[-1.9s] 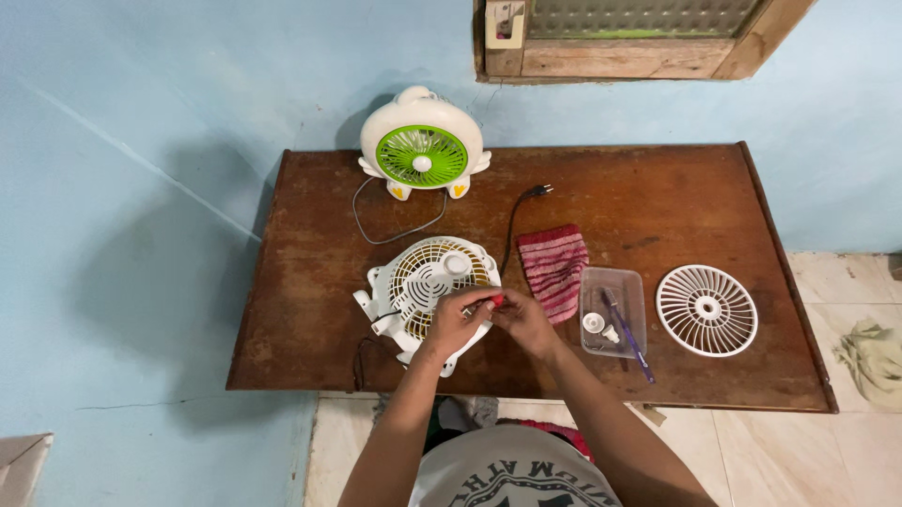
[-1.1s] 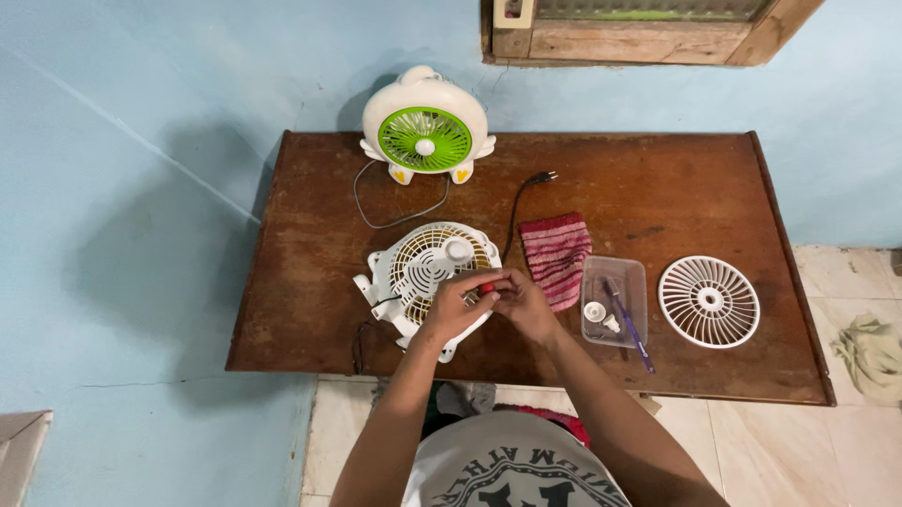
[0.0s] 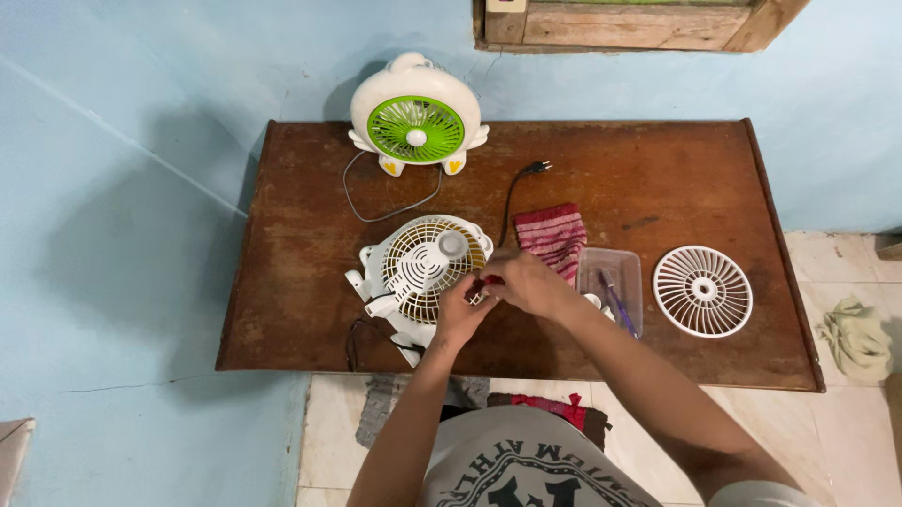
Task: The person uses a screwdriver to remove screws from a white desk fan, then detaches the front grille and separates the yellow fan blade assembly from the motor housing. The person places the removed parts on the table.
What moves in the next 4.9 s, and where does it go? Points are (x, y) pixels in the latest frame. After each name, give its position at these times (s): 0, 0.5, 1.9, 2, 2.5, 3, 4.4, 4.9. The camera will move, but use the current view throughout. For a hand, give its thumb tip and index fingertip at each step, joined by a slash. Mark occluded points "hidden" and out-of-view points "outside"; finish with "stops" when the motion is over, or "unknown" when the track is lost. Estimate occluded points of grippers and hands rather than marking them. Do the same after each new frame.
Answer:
red-handled screwdriver: (482, 284) (485, 294) (495, 283) (515, 273) (543, 296) (535, 299) (521, 316) (521, 316)
white fan housing with blades: (426, 273) (429, 277) (427, 275) (430, 274) (430, 273) (430, 273) (433, 259) (418, 255)
left hand: (495, 296)/(487, 278) (501, 297)/(488, 286) (494, 298)/(483, 280) (484, 291)/(476, 278) (533, 306)/(531, 289) (493, 320)/(494, 310) (394, 291)/(383, 266) (396, 287)/(387, 255)
right hand: (489, 292)/(485, 276) (488, 294)/(483, 291) (495, 289)/(489, 277) (525, 276)/(521, 266) (540, 318)/(546, 312) (527, 319)/(536, 308) (486, 285)/(490, 270) (440, 304)/(468, 269)

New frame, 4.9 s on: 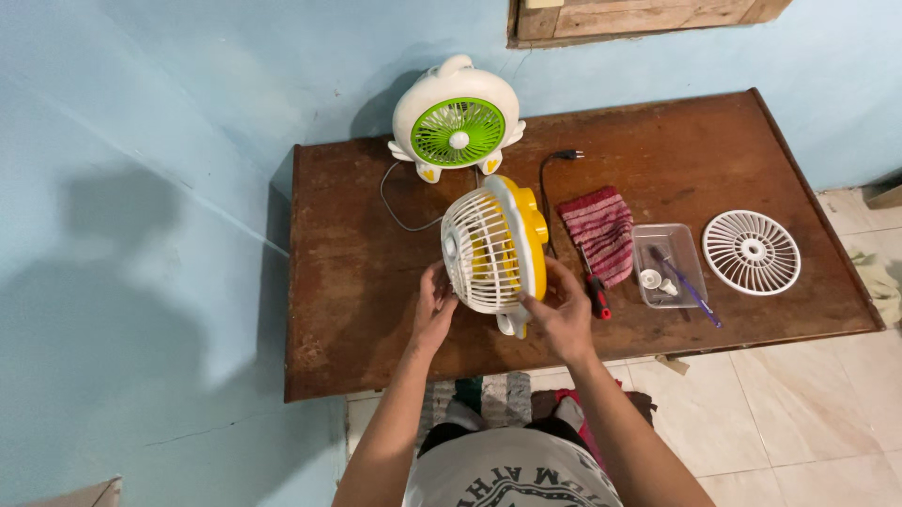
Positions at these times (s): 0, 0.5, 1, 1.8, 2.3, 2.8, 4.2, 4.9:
white fan housing with blades: (482, 253) (482, 261) (465, 268) (466, 268) (456, 272) (437, 274) (407, 304) (417, 285)
yellow fan front frame: (530, 239) (524, 254) (511, 261) (537, 257) (530, 258) (536, 253) (432, 275) (440, 275)
left hand: (459, 290)/(445, 260) (447, 280)/(432, 247) (512, 311)/(484, 234) (498, 307)/(469, 263) (495, 331)/(431, 320) (461, 334)/(409, 325) (447, 340)/(434, 329) (427, 332)/(426, 312)
right hand: (522, 295)/(541, 258) (517, 310)/(523, 285) (518, 296)/(517, 285) (552, 303)/(550, 273) (540, 331)/(538, 298) (547, 325)/(546, 285) (437, 350)/(422, 302) (459, 353)/(450, 317)

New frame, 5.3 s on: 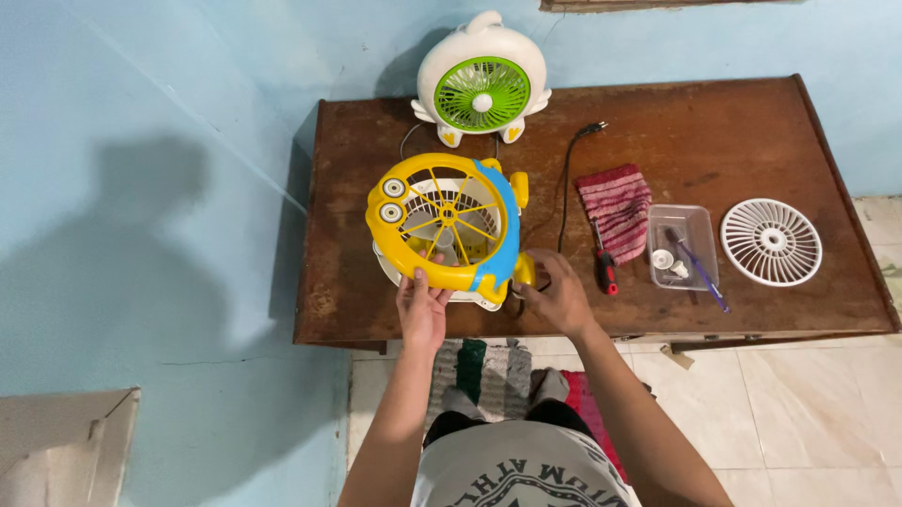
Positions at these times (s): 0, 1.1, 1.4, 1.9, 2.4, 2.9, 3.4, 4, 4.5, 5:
red-handled screwdriver: (606, 266) (606, 266) (606, 266) (606, 266) (606, 266) (591, 280) (619, 266) (571, 271) stops
yellow fan front frame: (447, 218) (595, 168) (598, 173) (608, 188) (552, 191) (542, 175) (569, 187) (585, 209) (584, 211) (591, 205)
curved blue plastic trim: (507, 232) (575, 235) (577, 246) (591, 261) (566, 254) (559, 238) (571, 244) (585, 262) (580, 263) (585, 256)
left hand: (417, 272)/(424, 254) (514, 253)/(510, 245) (569, 271)/(552, 252) (583, 293)/(573, 262) (507, 244)/(501, 234) (495, 233)/(492, 229) (518, 227)/(514, 218) (535, 235)/(524, 224) (525, 239)/(517, 226) (531, 235)/(526, 216)
right hand: (519, 288)/(529, 253) (624, 250)/(610, 249) (631, 252)/(615, 254) (642, 257)/(634, 262) (635, 256)/(619, 252) (587, 265)/(599, 236) (636, 284)/(626, 262) (574, 275)/(569, 263) (567, 277)/(561, 265) (567, 273)/(561, 260)

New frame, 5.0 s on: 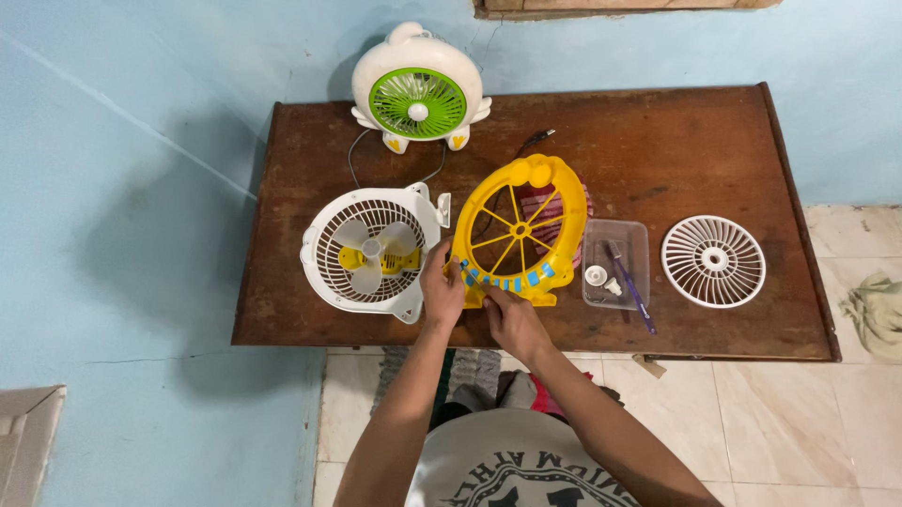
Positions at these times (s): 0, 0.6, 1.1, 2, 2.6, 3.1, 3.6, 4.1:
red-handled screwdriver: (486, 296) (482, 299) (491, 303) (490, 298) (512, 307) (519, 303) (549, 311) (560, 305)
yellow fan front frame: (519, 231) (514, 231) (513, 226) (512, 227) (514, 235) (498, 233) (500, 256) (505, 261)
curved blue plastic trim: (510, 283) (504, 282) (501, 274) (505, 267) (516, 269) (515, 271) (535, 276) (545, 276)
left hand: (456, 259)/(451, 239) (448, 258)/(442, 238) (453, 255)/(445, 237) (457, 253)/(449, 247) (461, 265)/(451, 260) (461, 276)/(443, 259) (481, 307)/(471, 292) (488, 315)/(473, 295)
right hand: (487, 302)/(482, 288) (485, 303)/(479, 290) (493, 308)/(489, 294) (495, 303)/(489, 287) (516, 315)/(513, 301) (522, 311)/(520, 299) (551, 322)/(549, 309) (565, 311)/(559, 303)

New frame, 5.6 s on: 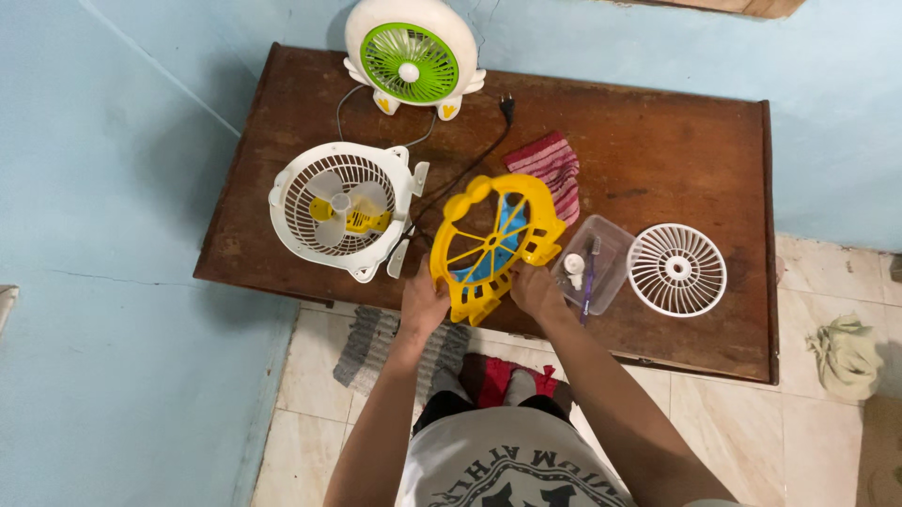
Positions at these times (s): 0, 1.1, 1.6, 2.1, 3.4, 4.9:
yellow fan front frame: (492, 244) (423, 215) (458, 213) (611, 195) (746, 119) (696, 142)
left hand: (445, 277)/(436, 253) (400, 273)/(393, 259) (416, 262)/(415, 246) (538, 230)/(542, 212) (656, 187)/(650, 170) (576, 287)/(581, 262)
right hand: (513, 272)/(517, 269) (510, 296)/(519, 288) (519, 292)/(527, 270) (625, 278)/(635, 256) (722, 200)/(711, 168) (673, 310)/(686, 289)

